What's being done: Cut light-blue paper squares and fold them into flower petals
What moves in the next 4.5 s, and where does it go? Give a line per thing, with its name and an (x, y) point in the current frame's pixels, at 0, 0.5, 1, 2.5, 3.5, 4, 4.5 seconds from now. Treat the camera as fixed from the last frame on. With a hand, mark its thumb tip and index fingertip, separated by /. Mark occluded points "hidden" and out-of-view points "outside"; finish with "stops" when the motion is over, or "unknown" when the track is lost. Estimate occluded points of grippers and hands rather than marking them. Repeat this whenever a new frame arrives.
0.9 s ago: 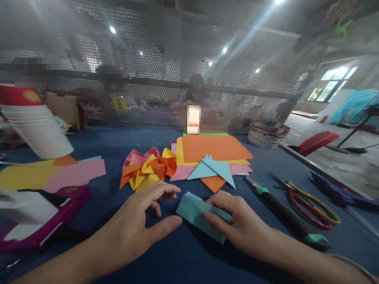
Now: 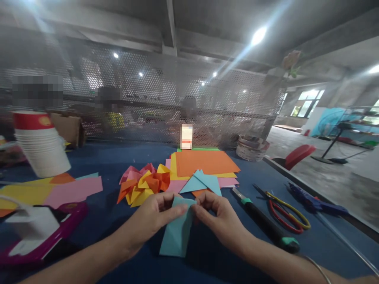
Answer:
light-blue paper square: (178, 226) (165, 233) (159, 231) (148, 236) (148, 238) (149, 237) (155, 221)
red and yellow handled scissors: (280, 207) (280, 207) hidden (197, 229) (198, 231) (253, 189) (262, 194)
left hand: (190, 205)/(187, 212) (183, 205)/(182, 210) (179, 205)/(177, 209) (172, 213)/(171, 215) (174, 214)/(167, 220) (171, 198)/(167, 216) (162, 186)/(166, 201)
right hand: (191, 203)/(197, 212) (224, 202)/(219, 200) unknown

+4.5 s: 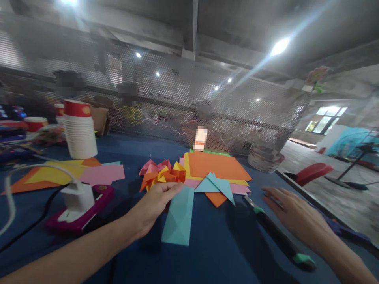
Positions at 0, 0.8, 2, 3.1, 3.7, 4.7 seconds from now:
light-blue paper square: (179, 215) (182, 200) (199, 219) (197, 232) (191, 231) (192, 230)
red and yellow handled scissors: (278, 207) (290, 216) stops
left hand: (187, 184)/(188, 197) (180, 173)/(186, 182) (188, 252)/(198, 232) (188, 247)/(197, 247) (185, 258)/(193, 260) (185, 260)/(199, 256)

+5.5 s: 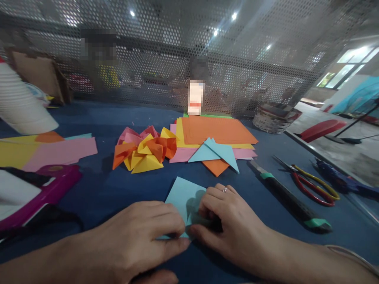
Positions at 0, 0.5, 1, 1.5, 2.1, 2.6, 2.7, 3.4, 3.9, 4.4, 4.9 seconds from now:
light-blue paper square: (187, 207) (189, 211) (184, 215) (188, 214) (192, 211) stops
left hand: (173, 268)/(196, 248) (177, 272)/(197, 251) (147, 211)/(184, 214) (174, 219)/(182, 233) (181, 215)/(181, 226) (184, 215)/(182, 224) (185, 215)/(182, 223) (182, 214)/(181, 224) (182, 220)/(178, 210) (182, 209)/(169, 193) (160, 231)/(189, 245)
right hand: (194, 227)/(208, 223) (204, 222)/(209, 209) (208, 216)/(198, 225) (213, 231)/(186, 249) (205, 254)/(188, 257) (207, 253)/(187, 256) (207, 255)/(187, 258) outside/(177, 255) outside/(179, 256) outside/(178, 255) outside/(181, 257)

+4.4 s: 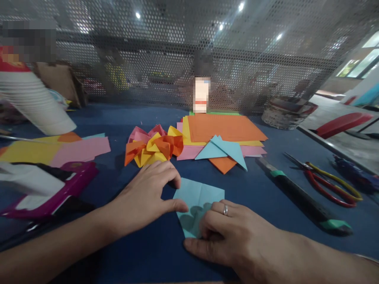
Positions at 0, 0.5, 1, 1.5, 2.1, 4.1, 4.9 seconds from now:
left hand: (189, 205)/(177, 189) (169, 225)/(197, 239) (160, 238)/(194, 252) (165, 242)/(196, 259) (167, 247)/(196, 264) (175, 253)/(196, 256) unknown
right hand: (213, 281)/(187, 249) outside/(190, 250) (202, 218)/(206, 217) (200, 215)/(206, 217) (199, 217)/(206, 217) (201, 226)/(203, 209) (212, 206)/(210, 211)

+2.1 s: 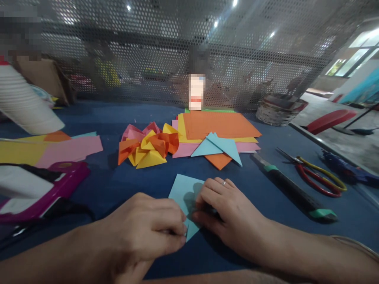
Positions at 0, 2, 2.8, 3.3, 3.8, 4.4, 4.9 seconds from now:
left hand: (163, 243)/(193, 257) (172, 248)/(193, 249) unknown
right hand: (196, 212)/(203, 212) (197, 221)/(200, 204) (208, 201)/(206, 207) (204, 207)/(213, 213) (202, 208)/(212, 213) (210, 215)/(211, 204) (207, 217)/(209, 202)

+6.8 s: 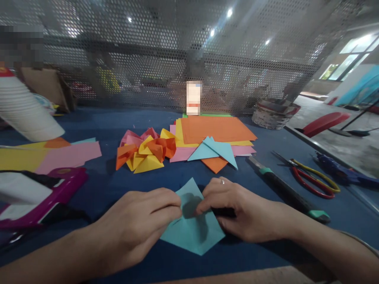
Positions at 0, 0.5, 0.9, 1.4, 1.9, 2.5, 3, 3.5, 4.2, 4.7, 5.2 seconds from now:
light-blue paper square: (192, 219) (193, 209) (187, 204) (185, 204) (185, 203) (186, 202) (186, 201) (188, 202) (191, 202) (200, 210) (199, 216)
left hand: (165, 215)/(186, 219) (173, 226)/(189, 228) (174, 239)/(192, 241) (174, 239)/(192, 239) (169, 240)/(191, 239) (173, 242)/(190, 246) (178, 246)/(198, 240) (179, 247)/(200, 241) (184, 242)/(198, 241) (188, 248)/(195, 237) (176, 226)/(190, 228)
right hand: (216, 213)/(198, 218) (208, 222)/(201, 226) (194, 217)/(199, 215) (193, 209)/(200, 210) (193, 209)/(201, 210) (195, 208)/(201, 208) (196, 209)/(201, 203) (195, 211)/(199, 194) (203, 182)/(202, 176) (212, 193)/(205, 174) (223, 197)/(199, 201)

